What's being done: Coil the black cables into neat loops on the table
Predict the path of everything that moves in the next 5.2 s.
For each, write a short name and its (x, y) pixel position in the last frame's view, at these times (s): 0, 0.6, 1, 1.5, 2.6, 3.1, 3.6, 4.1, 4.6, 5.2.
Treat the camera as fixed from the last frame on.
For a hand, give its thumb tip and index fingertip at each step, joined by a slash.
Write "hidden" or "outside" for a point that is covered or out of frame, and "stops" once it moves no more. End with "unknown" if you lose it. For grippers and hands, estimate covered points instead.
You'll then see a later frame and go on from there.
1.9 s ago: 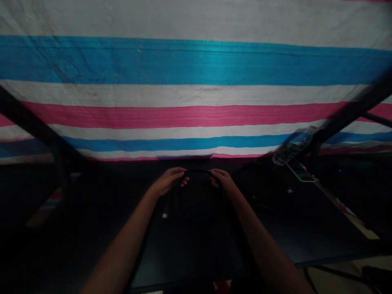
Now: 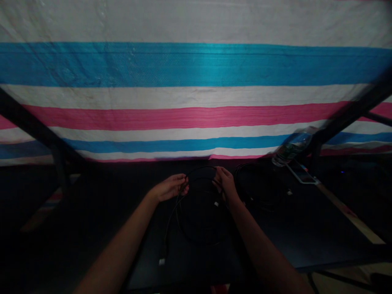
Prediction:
black cable: (201, 204) (198, 195) (189, 209) (190, 214) (167, 226) (170, 223) (197, 207) (207, 199) (225, 208) (224, 205)
left hand: (186, 179)/(187, 180) (183, 173)/(184, 174) (185, 182)/(189, 186) (185, 182)/(190, 181) (177, 191)/(178, 193) (168, 195)/(164, 197) (185, 182)/(181, 183) (193, 175)/(189, 178) (183, 205)/(186, 198) (185, 209)/(186, 203)
right hand: (217, 167)/(215, 170) (219, 165)/(214, 171) (221, 165)/(211, 167) (207, 183)/(198, 180) (263, 235)/(264, 242) unknown

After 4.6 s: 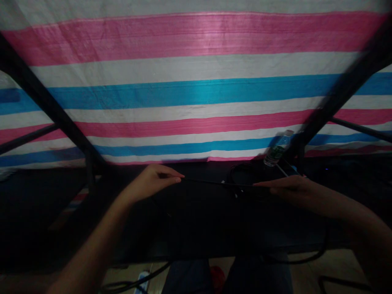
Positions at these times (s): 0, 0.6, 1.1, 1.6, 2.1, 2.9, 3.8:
black cable: (211, 183) (212, 183) (202, 196) (201, 179) (197, 202) (207, 186) (204, 204)
left hand: (183, 180)/(185, 179) (184, 185)/(186, 184) (181, 198)/(183, 194) (176, 187)/(175, 188) (185, 200)/(186, 199) (160, 198)/(162, 195) (172, 209)/(174, 206)
right hand: (267, 190)/(256, 183) (261, 196)/(246, 183) (237, 198)/(219, 195) (238, 195)/(227, 180) (217, 205)/(203, 202) (267, 176)/(260, 175) (246, 204)/(234, 201)

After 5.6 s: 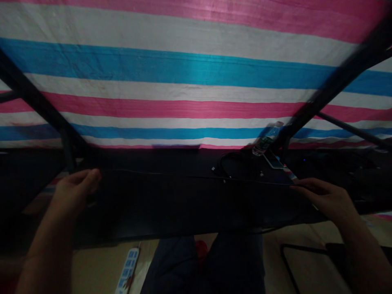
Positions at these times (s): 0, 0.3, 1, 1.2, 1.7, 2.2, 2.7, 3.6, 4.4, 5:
black cable: (196, 177) (198, 169) (187, 186) (180, 199) (178, 206) (190, 223) (188, 209) (221, 231) (185, 220) (187, 210)
left hand: (98, 167)/(96, 176) (88, 173)/(87, 181) (170, 206)/(170, 205) (188, 217)/(186, 219) (204, 242)/(206, 244) (211, 213)/(208, 218) (156, 180)/(152, 193) (212, 242)/(210, 247) (165, 196)/(165, 197) (179, 189)/(175, 192)
right hand: (290, 188)/(295, 186) (314, 193)/(316, 198) (213, 219)/(209, 242) (195, 221)/(188, 237) (203, 206)/(199, 208) (202, 215)/(202, 224) (221, 211)/(223, 215) (222, 189)/(218, 177) (209, 206)/(204, 200) (200, 193)/(203, 200)

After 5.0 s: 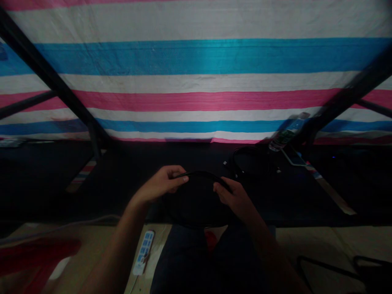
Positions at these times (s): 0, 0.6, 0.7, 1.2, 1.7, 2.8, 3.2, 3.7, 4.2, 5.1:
black cable: (198, 200) (204, 195) (204, 194) (210, 195) (207, 188) (249, 160) (250, 161) (251, 163) (251, 161) (200, 168)
bundle of coiled black cables: (252, 163) (252, 163) (252, 163) (252, 163) (252, 163) (252, 163) (252, 163) (252, 163) (253, 164) (200, 171)
left hand: (191, 180)/(187, 183) (179, 174)/(184, 179) (180, 177)/(185, 180) (189, 177)/(188, 180) (186, 173)/(188, 180) (229, 155)/(227, 147) (240, 162)/(234, 153) (231, 174)/(233, 165) (240, 167)/(232, 159) (189, 159)/(188, 155)
right hand: (212, 185)/(214, 193) (226, 177)/(227, 185) (227, 179)/(227, 186) (229, 179)/(230, 177) (227, 180)/(227, 192) (273, 161)/(275, 154) (269, 160)/(269, 155) (269, 177)/(271, 171) (266, 158)/(274, 153) (212, 160)/(213, 155)

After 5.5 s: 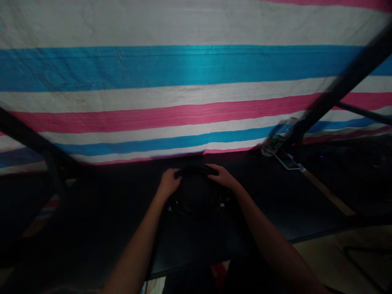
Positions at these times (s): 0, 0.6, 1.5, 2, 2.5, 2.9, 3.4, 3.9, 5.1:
black cable: (196, 188) (195, 188) (196, 190) (195, 191) (196, 190) (194, 186) (195, 184) (194, 176) (197, 177)
left hand: (180, 176)/(182, 171) (179, 178)/(184, 171) (183, 172)/(185, 167) (180, 173)/(181, 171) (178, 169)/(176, 176) (175, 166)/(178, 172) (175, 167)/(172, 178) (172, 164)/(173, 171) (184, 172)/(183, 176)
right hand: (209, 176)/(203, 165) (207, 178)/(202, 169) (208, 166)/(203, 166) (206, 172)/(202, 167) (206, 172)/(202, 168) (208, 168)/(205, 166) (210, 165)/(207, 166) (216, 164)/(207, 164) (209, 168)/(213, 171)

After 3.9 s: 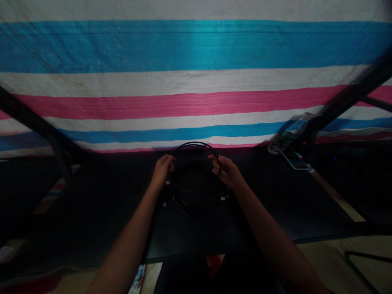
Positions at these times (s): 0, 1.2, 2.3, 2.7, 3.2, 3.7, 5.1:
left hand: (173, 156)/(174, 163) (185, 165)/(183, 168) (175, 156)/(181, 156) (175, 158)/(176, 154) (175, 159)/(180, 165) (174, 159)/(175, 164) (177, 160)/(182, 162)
right hand: (218, 158)/(209, 158) (211, 162)/(215, 165) (214, 159)/(210, 158) (213, 159)/(209, 156) (218, 165)/(207, 158) (221, 165)/(211, 156) (216, 157)/(210, 163)

